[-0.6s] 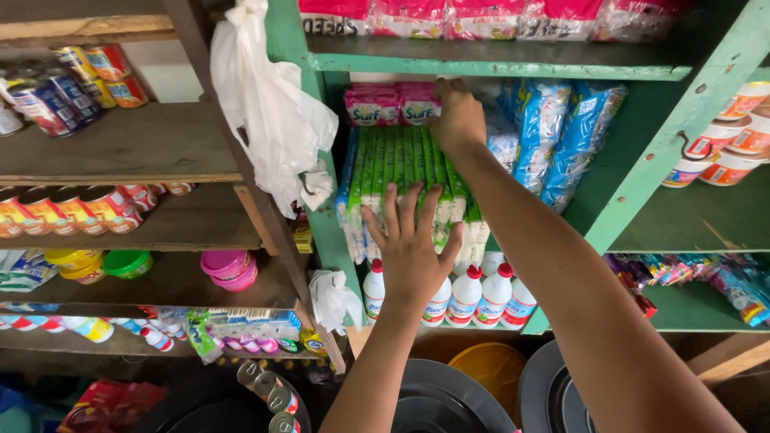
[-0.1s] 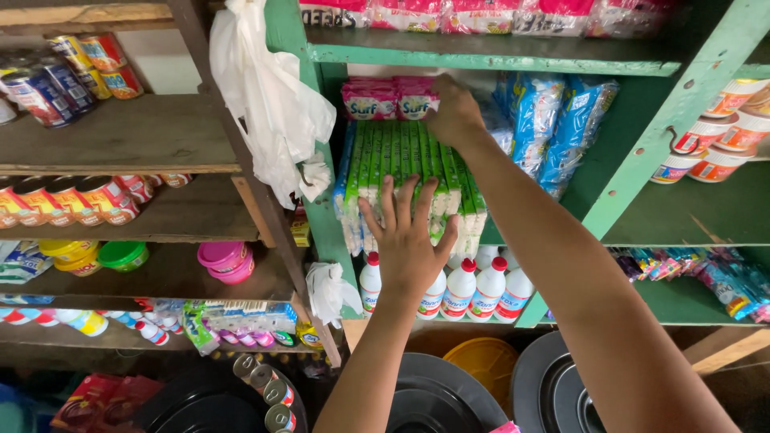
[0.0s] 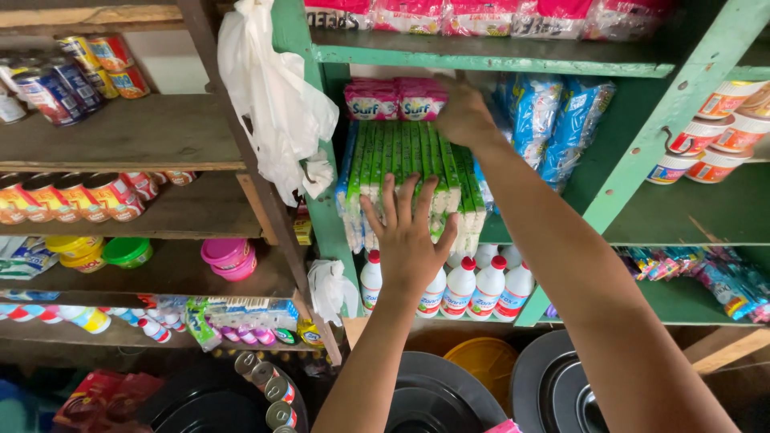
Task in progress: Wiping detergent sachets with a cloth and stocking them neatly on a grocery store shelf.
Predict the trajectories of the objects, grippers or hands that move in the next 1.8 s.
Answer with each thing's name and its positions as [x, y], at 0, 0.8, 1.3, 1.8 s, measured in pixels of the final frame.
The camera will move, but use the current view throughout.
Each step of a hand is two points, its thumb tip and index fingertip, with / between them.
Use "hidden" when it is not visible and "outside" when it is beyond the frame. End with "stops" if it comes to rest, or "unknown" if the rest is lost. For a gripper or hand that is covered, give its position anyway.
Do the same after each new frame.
left hand: [453, 214]/[431, 180] [424, 296]/[433, 266] outside outside
right hand: [443, 112]/[439, 79] outside/[450, 417] outside/[449, 417] outside/[488, 421]

